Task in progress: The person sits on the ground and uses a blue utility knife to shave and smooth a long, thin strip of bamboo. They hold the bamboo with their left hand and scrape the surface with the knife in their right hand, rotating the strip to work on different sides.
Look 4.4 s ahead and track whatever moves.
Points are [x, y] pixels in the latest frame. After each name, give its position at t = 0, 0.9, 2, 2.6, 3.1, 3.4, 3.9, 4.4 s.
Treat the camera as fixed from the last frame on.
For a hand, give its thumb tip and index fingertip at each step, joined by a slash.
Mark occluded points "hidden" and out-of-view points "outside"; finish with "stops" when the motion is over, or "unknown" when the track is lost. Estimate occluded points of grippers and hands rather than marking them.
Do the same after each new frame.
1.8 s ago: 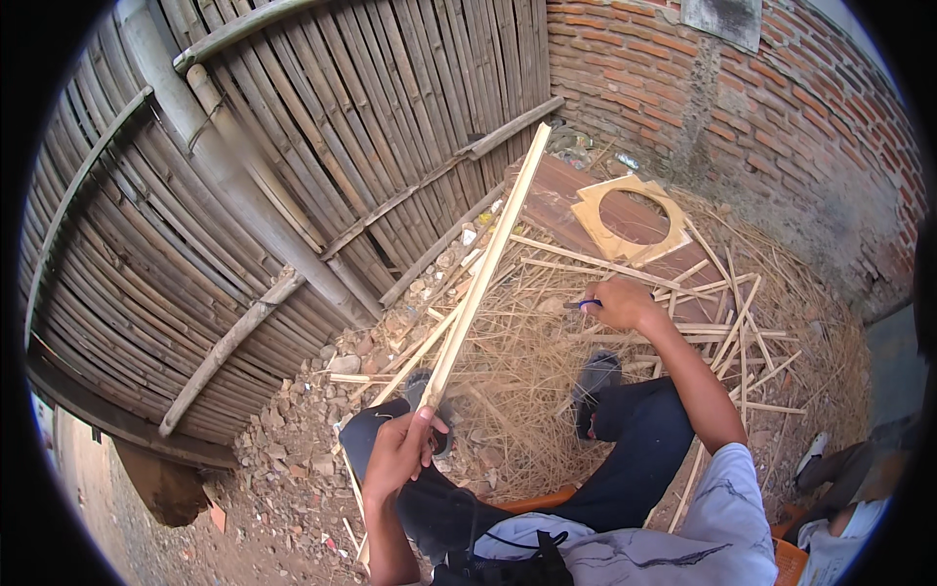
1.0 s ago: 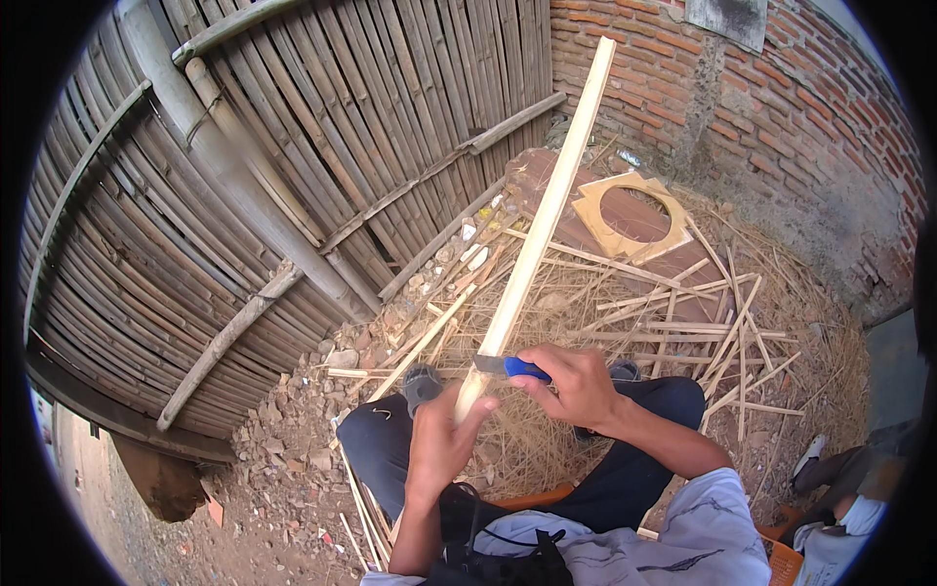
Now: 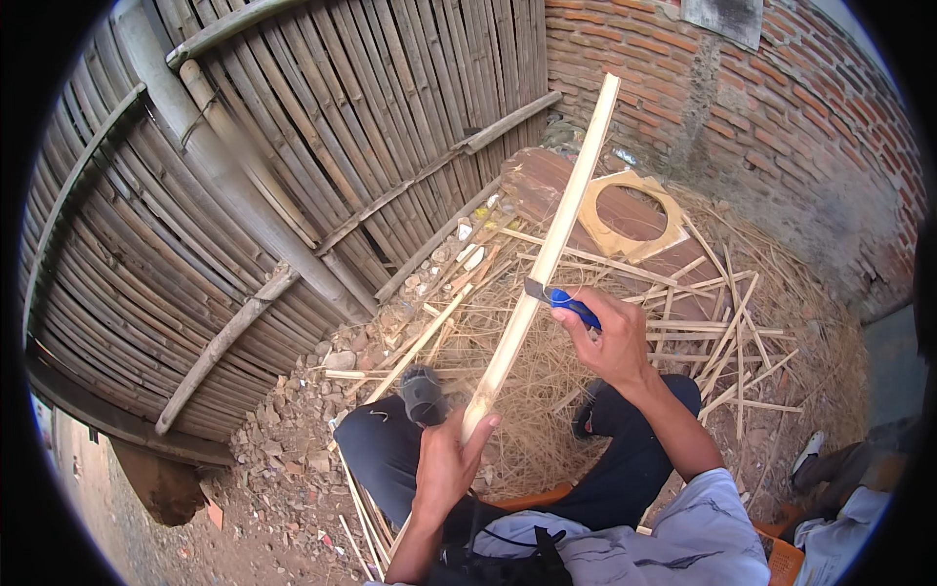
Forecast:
long pale bamboo strip: [526, 308] [503, 323] [468, 322] [496, 309] [502, 311] [512, 312] [522, 322] [532, 324]
blue utility knife: [565, 302] [568, 248] [537, 337] [496, 393] [497, 390] [504, 393] [556, 337] [544, 356]
left hand: [493, 414]/[480, 416] [459, 452]/[450, 451] [443, 421]/[440, 430] [487, 404]/[470, 403] [479, 404]/[477, 401] [480, 405]/[479, 406] [474, 419]/[467, 407] [481, 410]/[480, 403]
right hand: [551, 320]/[559, 301] [560, 251]/[567, 241] [528, 347]/[534, 335] [495, 407]/[498, 384] [496, 406]/[498, 380] [500, 405]/[505, 381] [543, 350]/[555, 328] [533, 369]/[545, 347]

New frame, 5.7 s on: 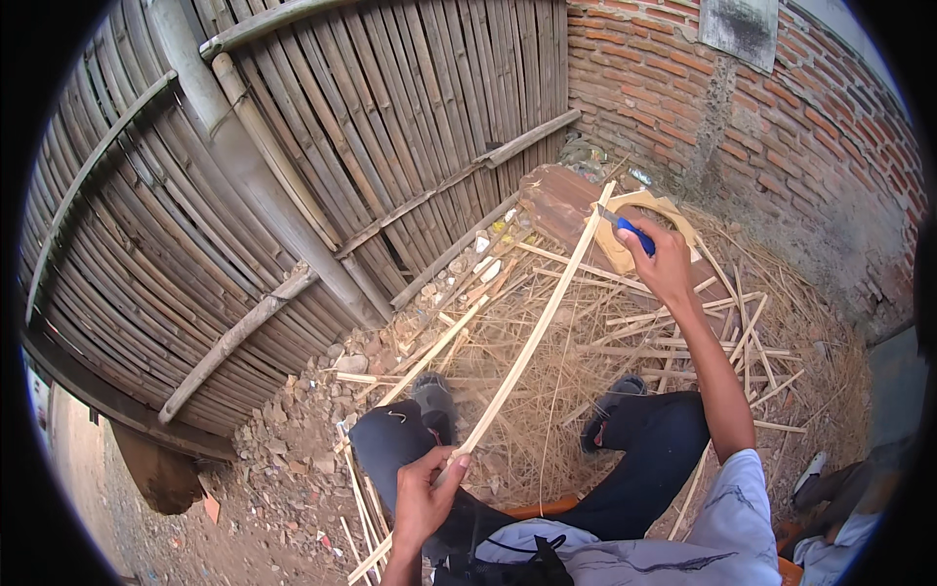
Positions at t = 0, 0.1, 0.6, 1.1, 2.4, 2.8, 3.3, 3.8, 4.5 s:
long pale bamboo strip: [521, 363] [515, 367] [474, 343] [538, 324] [542, 330] [542, 330] [550, 348] [540, 330] [553, 351]
blue utility knife: [628, 229] [642, 207] [594, 299] [525, 408] [543, 390] [543, 388] [637, 284] [540, 400] [586, 354]
left hand: [462, 458]/[459, 455] [456, 458]/[455, 454] [464, 429]/[438, 406] [529, 426]/[477, 401] [496, 423]/[493, 415] [494, 423]/[492, 415] [487, 444]/[485, 438] [513, 429]/[492, 407] [513, 445]/[501, 431]
right hand: [622, 230]/[628, 224] [633, 203]/[637, 203] [583, 304]/[589, 296] [520, 421]/[525, 397] [534, 406]/[544, 383] [537, 401]/[547, 378] [628, 291]/[636, 279] [531, 413]/[540, 390] [571, 362]/[583, 346]

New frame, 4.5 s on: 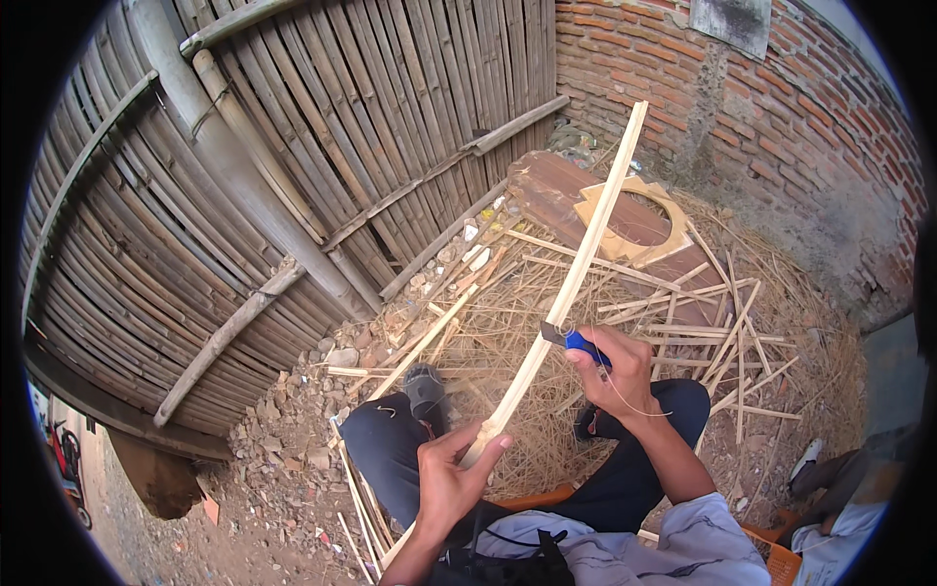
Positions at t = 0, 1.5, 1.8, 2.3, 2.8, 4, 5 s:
long pale bamboo strip: [545, 340] [506, 321] [536, 315] [537, 316] [540, 316] [537, 330] [470, 374]
blue utility knife: [578, 343] [550, 365] [529, 389] [527, 392] [537, 377] [557, 345] [642, 221]
left hand: [506, 438]/[493, 422] [475, 417]/[457, 406] [503, 423]/[486, 406] [499, 413]/[492, 403] [492, 420]/[485, 414] [501, 416]/[494, 393] [440, 446]/[429, 429]
right hand: [563, 352]/[575, 335] [537, 377]/[548, 355] [518, 404]/[530, 382] [518, 406]/[529, 384] [530, 388]/[542, 369] [552, 355]/[564, 334] [636, 222]/[645, 224]

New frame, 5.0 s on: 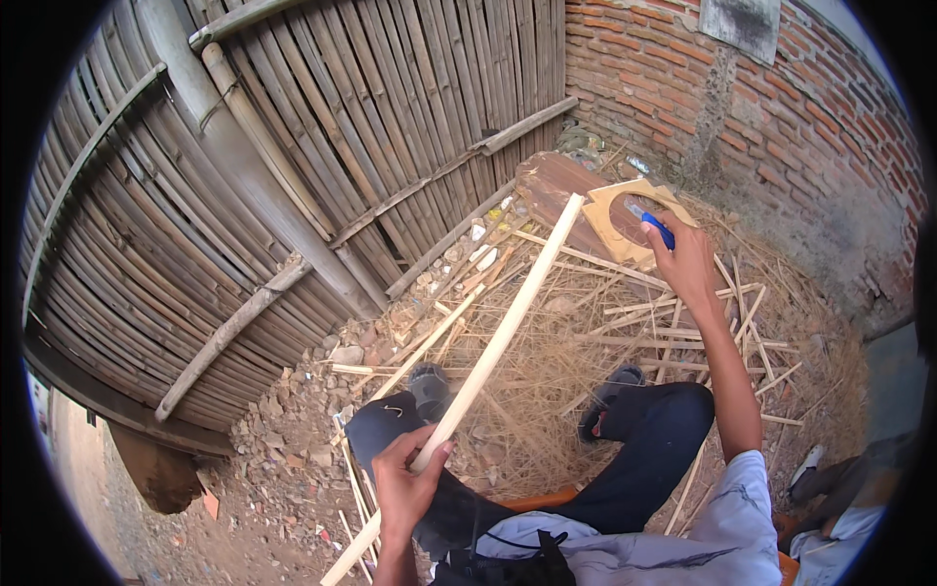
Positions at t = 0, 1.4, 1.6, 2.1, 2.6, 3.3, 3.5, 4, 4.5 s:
long pale bamboo strip: [479, 374] [543, 345] [542, 352] [525, 377] [516, 335] [536, 330] [537, 336] [534, 356] [527, 377]
blue utility knife: [653, 224] [581, 344] [601, 316] [686, 200] [601, 311] [532, 386] [534, 386] [595, 317] [660, 206]
left hand: [447, 446]/[436, 428] [506, 427]/[496, 418] [500, 442]/[490, 433] [474, 464]/[468, 455] [487, 419]/[485, 408] [509, 407]/[507, 399] [508, 413]/[509, 406] [498, 437]/[495, 430] [481, 456]/[478, 451]
right hand: [647, 225]/[656, 226] [570, 356]/[581, 336] [591, 323]/[600, 306] [677, 201]/[676, 202] [592, 321]/[595, 317] [524, 403]/[532, 380] [526, 399]/[536, 379] [587, 326]/[597, 311] [653, 201]/[656, 202]

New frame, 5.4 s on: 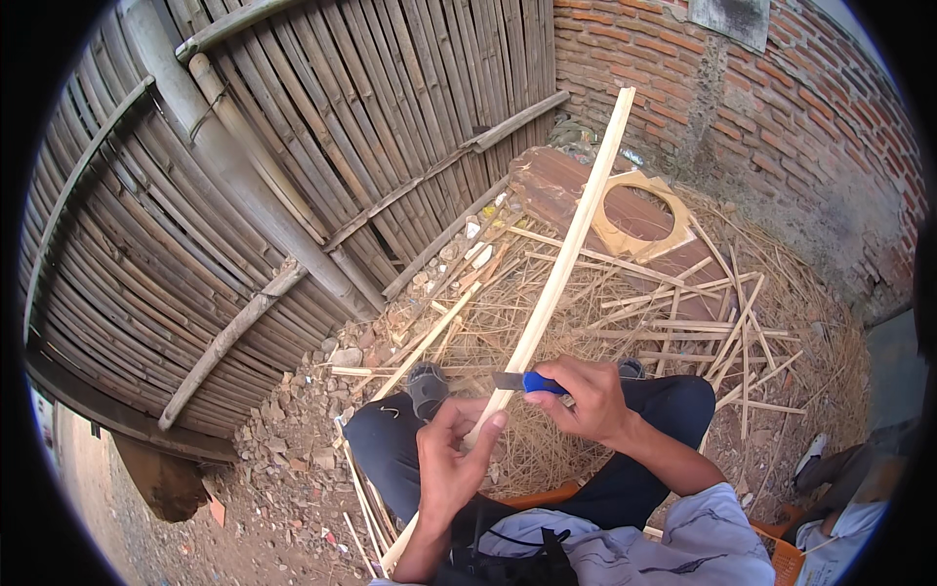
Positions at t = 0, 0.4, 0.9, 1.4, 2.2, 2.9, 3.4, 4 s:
long pale bamboo strip: [536, 325] [539, 323] [538, 331] [537, 334] [528, 341] [518, 383] [496, 379] [533, 363]
blue utility knife: [534, 382] [532, 387] [537, 382] [577, 331] [567, 339] [645, 223] [628, 258] [619, 284]
left hand: [500, 417]/[491, 404] [500, 416]/[496, 406] [499, 420]/[496, 412] [499, 441]/[480, 410] [509, 399]/[502, 377] [492, 438]/[488, 421] [483, 416]/[471, 400] [517, 406]/[501, 383]
right hand: [525, 396]/[537, 373] [525, 403]/[535, 378] [531, 396]/[541, 373] [566, 344]/[578, 324] [557, 355]/[572, 334] [637, 223]/[645, 218] [614, 254]/[615, 242] [598, 278]/[596, 296]

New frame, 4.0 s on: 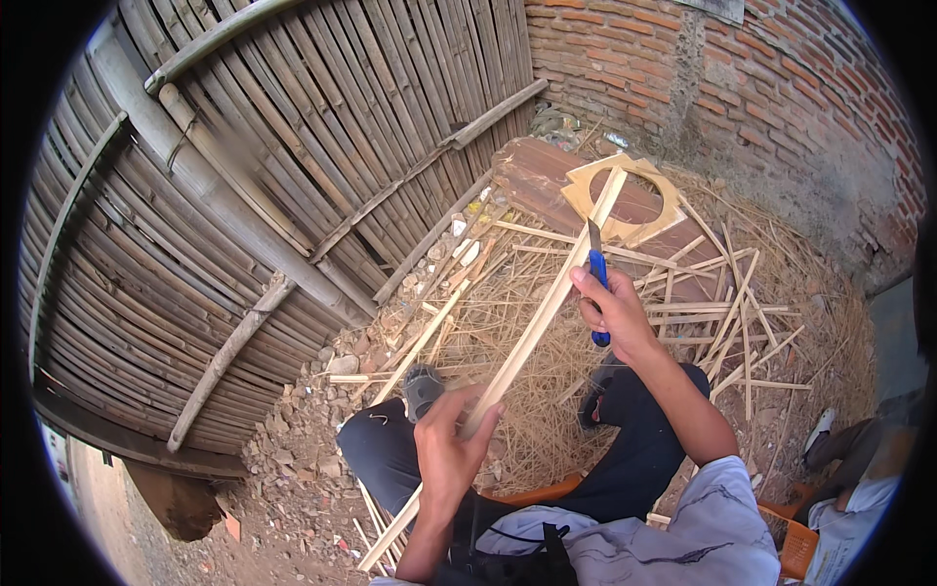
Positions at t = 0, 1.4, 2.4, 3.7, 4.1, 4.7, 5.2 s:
long pale bamboo strip: [512, 363] [500, 300] [513, 295] [518, 302] [526, 297] [518, 310] [507, 318]
blue utility knife: [597, 275] [517, 374] [512, 354] [514, 356] [518, 350] [528, 330] [527, 315]
left hand: [500, 407]/[482, 385] [496, 409]/[481, 405] [482, 381]/[485, 400] [486, 388]/[490, 400] [484, 390]/[489, 399] [470, 398]/[476, 425] [457, 410]/[463, 435]
right hand: [575, 271]/[575, 290] [514, 390]/[523, 363] [508, 373]/[518, 347] [507, 374]/[521, 348] [514, 367]/[527, 341] [523, 346]/[535, 325] [519, 330]/[533, 310]

